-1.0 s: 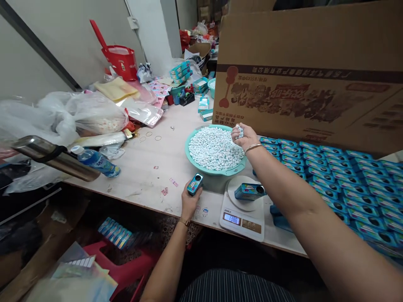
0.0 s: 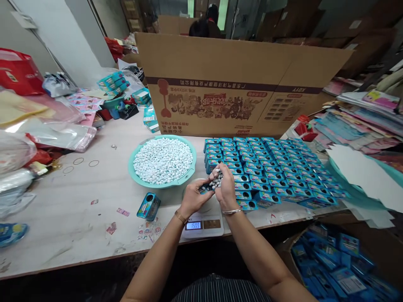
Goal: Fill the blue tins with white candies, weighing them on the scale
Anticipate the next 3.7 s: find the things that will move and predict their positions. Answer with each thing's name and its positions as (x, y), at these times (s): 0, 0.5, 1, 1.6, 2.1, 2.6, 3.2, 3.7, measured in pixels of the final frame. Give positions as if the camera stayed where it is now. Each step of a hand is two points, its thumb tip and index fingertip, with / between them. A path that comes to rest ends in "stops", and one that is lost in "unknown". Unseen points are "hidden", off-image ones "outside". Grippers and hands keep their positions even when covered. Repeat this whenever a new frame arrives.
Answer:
blue tin: (207, 187) (204, 193) (203, 193) (203, 192) (208, 189) (219, 168) (216, 171) (216, 171)
blue tin: (149, 206) (149, 206) (149, 206) (149, 206) (149, 206) (149, 206) (149, 200) (201, 191)
handful of white candies: (216, 180) (234, 172) (247, 174) (243, 175) (254, 178) (265, 180) (262, 177) (249, 180)
left hand: (213, 191)/(213, 181) (205, 190)/(200, 177) (180, 193)/(179, 187) (198, 203)/(202, 196) (210, 195)/(211, 188) (216, 174)/(221, 167) (163, 194)/(138, 185) (200, 195)/(204, 184)
right hand: (219, 161)/(219, 171) (232, 160)/(237, 168) (245, 163)/(250, 170) (241, 166)/(244, 170) (251, 167)/(255, 172) (262, 170)/(267, 175) (257, 171)/(264, 174) (246, 170)/(250, 173)

